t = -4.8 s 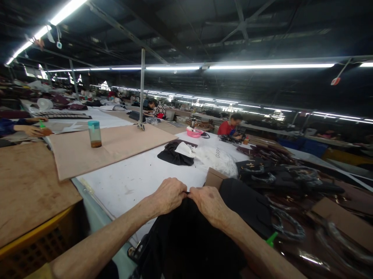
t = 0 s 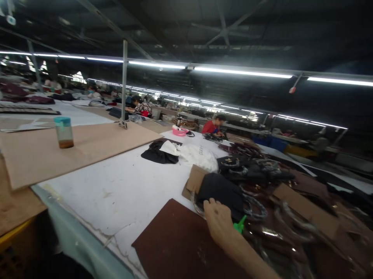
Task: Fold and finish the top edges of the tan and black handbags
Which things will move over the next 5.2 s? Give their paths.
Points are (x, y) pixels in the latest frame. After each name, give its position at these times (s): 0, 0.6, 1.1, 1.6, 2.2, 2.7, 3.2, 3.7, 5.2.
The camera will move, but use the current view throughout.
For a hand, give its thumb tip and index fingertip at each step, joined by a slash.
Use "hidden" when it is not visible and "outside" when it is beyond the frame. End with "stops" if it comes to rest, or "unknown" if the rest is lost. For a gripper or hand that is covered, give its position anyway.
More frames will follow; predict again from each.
black handbag: (221, 195) (223, 184) (182, 206) (153, 229) (157, 231) (159, 228) (156, 230) (159, 224) (159, 229)
right hand: (214, 214)/(207, 209) (211, 177)/(214, 172) (196, 173)/(196, 178) (169, 199)/(173, 195) (185, 240)/(186, 228) (195, 219)/(198, 225) (193, 214)/(194, 218) (197, 209)/(195, 203) (183, 193)/(183, 198)

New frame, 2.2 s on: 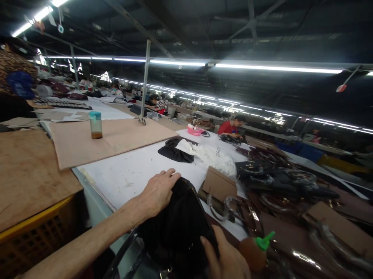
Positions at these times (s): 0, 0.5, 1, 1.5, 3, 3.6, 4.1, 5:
black handbag: (178, 229) (181, 227) (177, 227) (180, 223) (180, 227) (176, 221) (174, 222) (183, 219)
left hand: (168, 191)/(181, 180) (177, 191)/(187, 189) (187, 194)/(186, 195) (188, 188)/(188, 191) (190, 187)/(192, 190) (179, 190)/(179, 186) (180, 188)/(181, 184) (164, 188)/(176, 186)
right hand: (206, 244)/(205, 232) (218, 225)/(220, 231) (215, 219)/(216, 223) (219, 214)/(216, 208) (204, 195)/(203, 201) (199, 190)/(200, 198) (198, 192)/(199, 198) (195, 185)/(199, 193)

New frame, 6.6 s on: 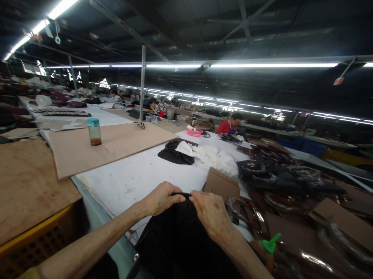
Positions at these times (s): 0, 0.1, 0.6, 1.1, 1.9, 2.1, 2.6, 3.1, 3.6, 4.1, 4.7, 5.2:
black handbag: (184, 240) (183, 240) (184, 240) (186, 240) (175, 239) (174, 240) stops
left hand: (184, 199)/(178, 206) (183, 199)/(179, 207) (182, 199)/(183, 204) (182, 200)/(185, 200) (166, 205)/(171, 203) (172, 202)/(174, 202) (172, 198)/(171, 202) (173, 193)/(168, 201) (174, 196)/(170, 202) (173, 197)/(173, 203) (174, 197)/(173, 205) (160, 204)/(161, 204)
right hand: (193, 197)/(196, 205) (191, 197)/(195, 205) (189, 195)/(191, 205) (185, 197)/(184, 193) (190, 209)/(199, 218) (189, 204)/(190, 211) (185, 203)/(193, 210) (184, 199)/(190, 207) (185, 199)/(191, 208) (186, 200)/(194, 210) (179, 200)/(184, 209) (180, 201)/(189, 210)

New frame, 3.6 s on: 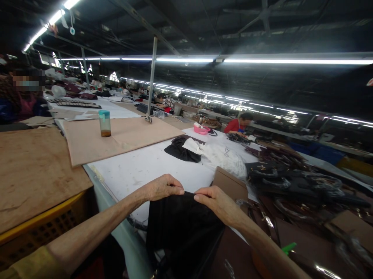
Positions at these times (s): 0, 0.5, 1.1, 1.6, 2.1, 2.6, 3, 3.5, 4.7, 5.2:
black handbag: (184, 235) (184, 237) (182, 240) (183, 237) (183, 239) (183, 246) (187, 254) (211, 244) (197, 228) (185, 231)
left hand: (185, 194)/(181, 199) (184, 194)/(183, 200) (185, 195)/(184, 203) (171, 200)/(172, 200) (172, 203)/(171, 203) (169, 204)/(170, 204) (169, 205)/(171, 211) (131, 186)/(134, 188) (167, 213)/(163, 183) (153, 197)/(165, 192)
right hand: (196, 197)/(203, 208) (197, 199)/(205, 210) (190, 198)/(195, 207) (190, 199)/(200, 209) (183, 200)/(189, 210) (176, 199)/(181, 211) (169, 213)/(172, 212) (198, 197)/(197, 198) (230, 228)/(233, 222) unknown

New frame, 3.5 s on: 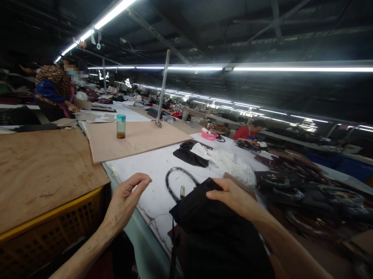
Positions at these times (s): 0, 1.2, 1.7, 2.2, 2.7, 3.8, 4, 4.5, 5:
black handbag: (219, 236) (205, 227) (195, 226) (199, 249) (195, 240) (190, 230) stops
left hand: (150, 181)/(152, 183) (177, 210)/(173, 183) (166, 193)/(176, 191) (172, 199)/(188, 190) (198, 212)/(207, 214) (199, 193)/(198, 196) stops
right hand: (207, 195)/(206, 197) (236, 230)/(239, 225) unknown

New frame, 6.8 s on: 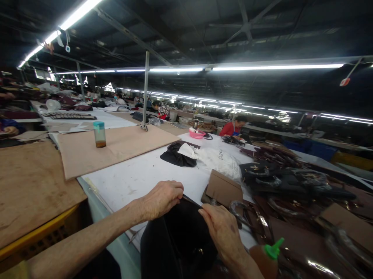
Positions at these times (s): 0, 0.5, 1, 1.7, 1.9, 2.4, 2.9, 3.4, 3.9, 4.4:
black handbag: (179, 240) (178, 239) (177, 239) (181, 240) (189, 240) (191, 241) (189, 242) (190, 242) (190, 245) (186, 241)
left hand: (177, 200)/(177, 204) (176, 198)/(178, 201) (175, 198)/(177, 200) (165, 224)/(177, 188) (163, 207)/(178, 201) (185, 201)/(189, 204) (184, 198)/(188, 203) (184, 197)/(189, 200) (186, 226)/(176, 186) (159, 216)/(171, 204)
right hand: (202, 210)/(202, 217) (196, 205)/(198, 214) (193, 201)/(196, 212) (187, 201)/(189, 207) (195, 204)/(197, 213) (205, 209)/(206, 212) (194, 199)/(199, 204) (192, 199)/(197, 204) (186, 193)/(188, 197) (207, 207)/(209, 214)

